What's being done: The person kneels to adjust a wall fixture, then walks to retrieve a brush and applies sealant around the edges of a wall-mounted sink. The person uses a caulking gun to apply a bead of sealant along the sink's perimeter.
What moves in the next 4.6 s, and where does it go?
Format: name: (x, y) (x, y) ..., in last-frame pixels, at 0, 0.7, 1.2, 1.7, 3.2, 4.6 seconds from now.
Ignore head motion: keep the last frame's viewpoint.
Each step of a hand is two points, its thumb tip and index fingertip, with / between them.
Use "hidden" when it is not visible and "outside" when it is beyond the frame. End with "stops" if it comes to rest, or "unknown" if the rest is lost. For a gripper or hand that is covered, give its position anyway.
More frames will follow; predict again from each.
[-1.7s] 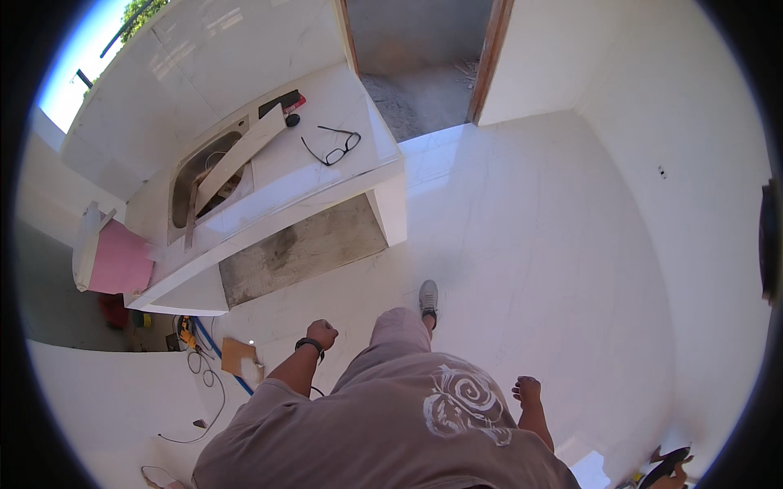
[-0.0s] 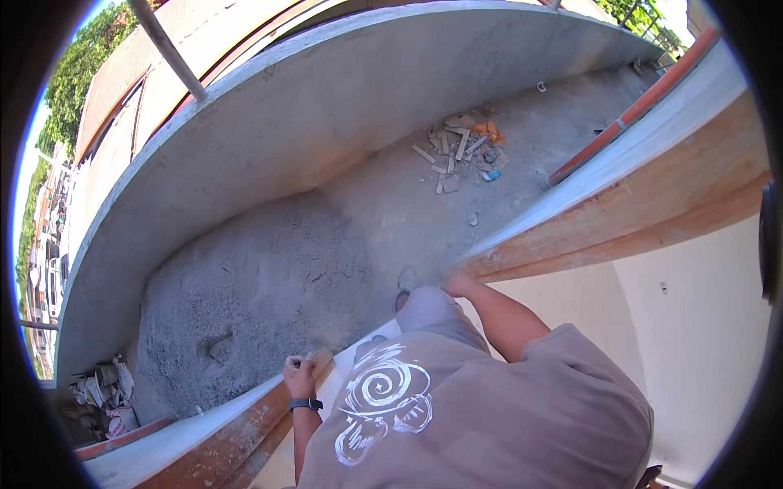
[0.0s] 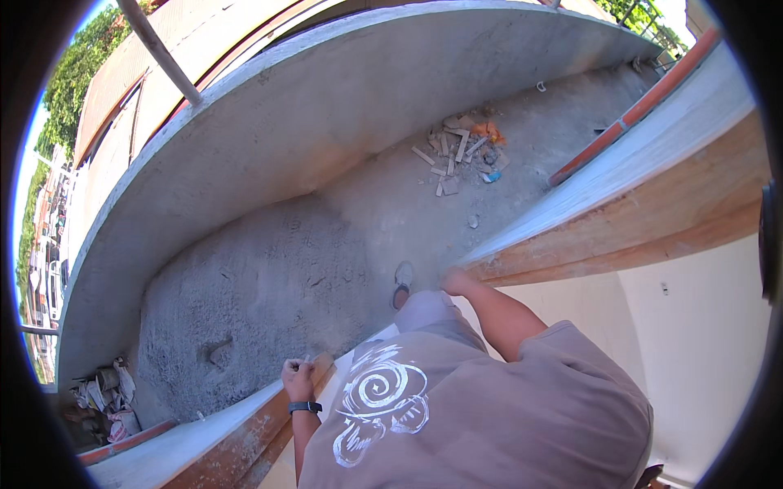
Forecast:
left hand: (307, 362)/(303, 364) (324, 194)/(323, 196) (422, 93)/(418, 92) (455, 100)/(447, 99) (572, 59)/(570, 58) (656, 105)/(653, 106)
right hand: (446, 290)/(449, 286) (464, 175)/(465, 178) (487, 229)/(485, 238) (562, 142)/(560, 147) (618, 102)/(617, 105) (665, 140)/(664, 141)

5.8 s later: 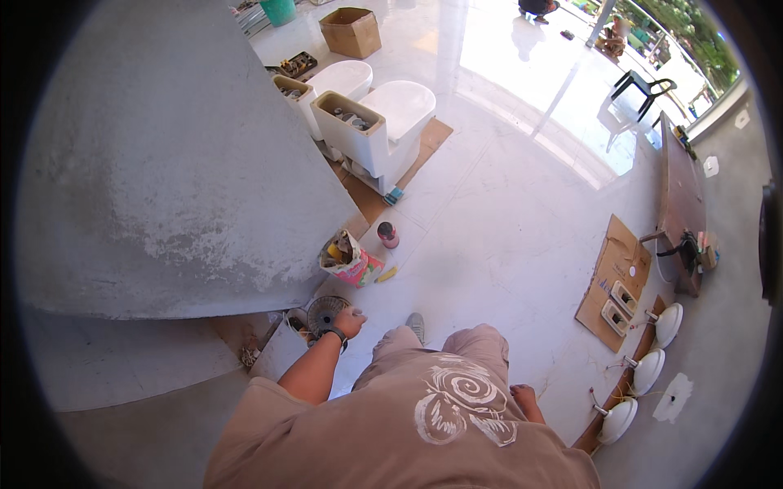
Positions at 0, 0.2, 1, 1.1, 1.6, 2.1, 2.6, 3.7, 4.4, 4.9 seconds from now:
paintbrush with dark handle and yellow bristles: hidden hidden hidden hidden hidden hidden hidden hidden (298, 46) outside
left hand: (364, 318)/(360, 313) (375, 273)/(369, 271) (444, 154)/(438, 162) (439, 126)/(433, 134) (434, 106)/(431, 108) (383, 64)/(383, 68) (338, 27)/(337, 32) (303, 60)/(298, 65) (299, 45)/(299, 45) outside
right hand: (509, 388)/(509, 388) (513, 360)/(512, 363) (562, 149)/(562, 155) (557, 146)/(559, 152) (524, 75)/(527, 79) (462, 29)/(465, 33) (429, 33)/(429, 34) (369, 18)/(379, 17) (374, 16)/(379, 14) outside

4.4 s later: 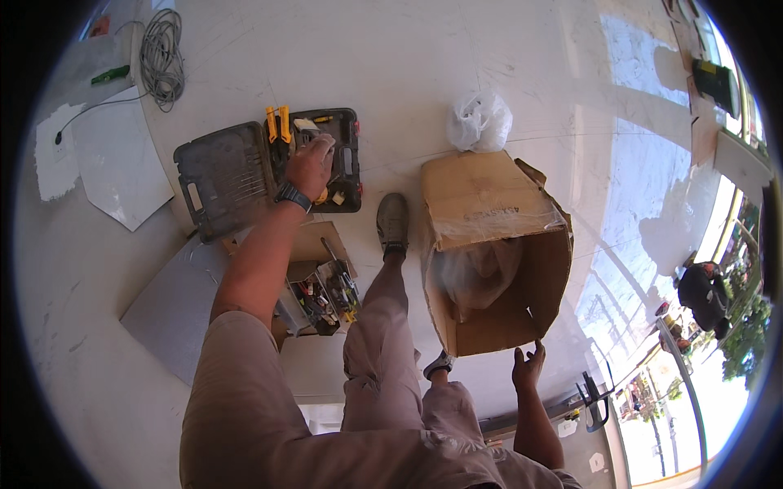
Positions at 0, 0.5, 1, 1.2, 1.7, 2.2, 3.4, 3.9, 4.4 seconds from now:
paintbrush with dark handle and yellow bristles: (325, 149) (444, 467) outside outside outside outside outside (273, 464) (248, 442)
left hand: (330, 152)/(333, 142) (438, 473)/(442, 466) outside outside outside outside (312, 482)/(309, 478) (283, 478)/(281, 473) (254, 472)/(252, 468)
right hand: (518, 351)/(537, 339) (476, 431)/(479, 425) outside outside outside outside outside (275, 465)/(273, 463) (249, 445)/(249, 441)

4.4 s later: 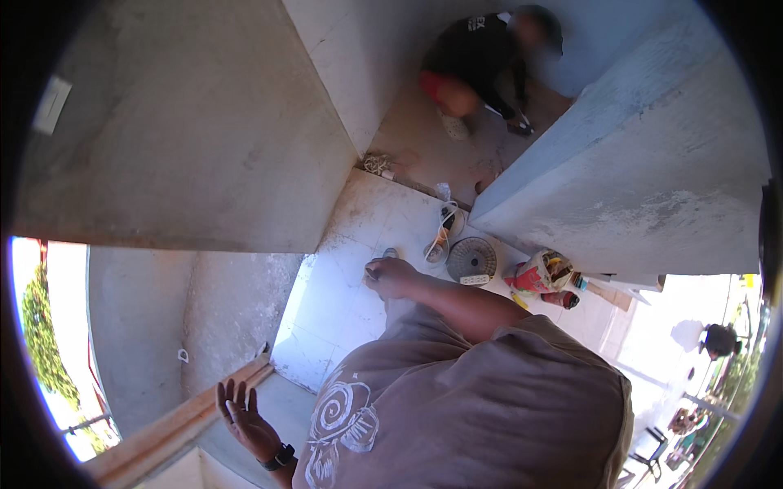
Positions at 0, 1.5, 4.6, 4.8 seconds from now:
paintbrush with dark handle and yellow bristles: (371, 274) (449, 277) (131, 313) (126, 314)
left hand: (223, 401)/(217, 381) (91, 233)/(76, 275) (141, 323)/(145, 321) (135, 325)/(140, 326)
right hand: (365, 282)/(369, 278) (443, 263)/(448, 269) (129, 322)/(126, 323) (126, 322)/(126, 323)

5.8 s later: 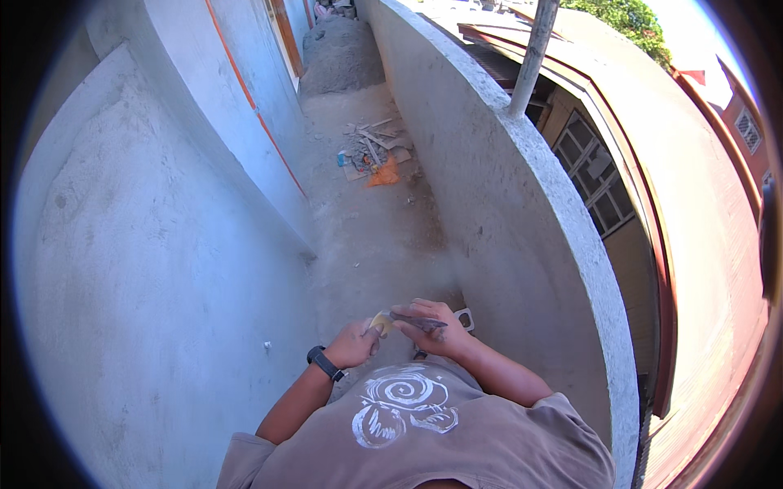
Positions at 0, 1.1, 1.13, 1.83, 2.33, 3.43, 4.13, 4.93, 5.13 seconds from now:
paintbrush with dark handle and yellow bristles: (406, 322) (359, 46) (358, 44) (324, 23) (320, 13) (263, 21) (222, 34) (194, 50) (203, 49)
left hand: (379, 326)/(380, 338) (329, 60)/(332, 66) (327, 57)/(330, 62) (297, 27)/(309, 33) (298, 18)/(308, 23) (249, 34)/(258, 35) (211, 42)/(218, 45) (184, 57)/(192, 56) (186, 55)/(193, 55)
right hand: (399, 327)/(395, 313) (356, 47)/(355, 48) (353, 44)/(353, 45) (321, 22)/(322, 24) (318, 13)/(318, 14) (264, 21)/(262, 22) (223, 34)/(220, 35) (195, 50)/(194, 50) (202, 49)/(202, 50)

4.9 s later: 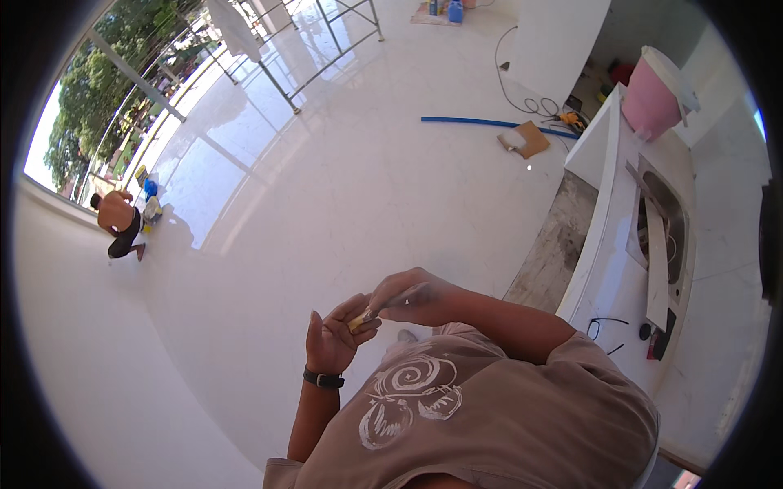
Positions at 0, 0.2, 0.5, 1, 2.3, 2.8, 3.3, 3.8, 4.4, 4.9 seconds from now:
paintbrush with dark handle and yellow bristles: (384, 307) (443, 216) (492, 152) (534, 90) (620, 62) (649, 74) (659, 80) (639, 45) (585, 4) outside
left hand: (308, 309)/(360, 296) (337, 212)/(378, 213) (407, 124)/(422, 135) (464, 44)/(467, 55) (576, 46)/(572, 49) (642, 66)/(641, 73) (649, 75)/(645, 76) (626, 37)/(624, 41) (588, 16)/(585, 19) (601, 26)/(599, 30)
right hand: (390, 312)/(382, 307) (436, 218)/(435, 221) (484, 149)/(485, 153) (530, 87)/(531, 90) (619, 60)/(620, 63) (648, 70)/(647, 73) (659, 78)/(659, 82) (639, 43)/(638, 46) (586, 4)/(584, 3) outside

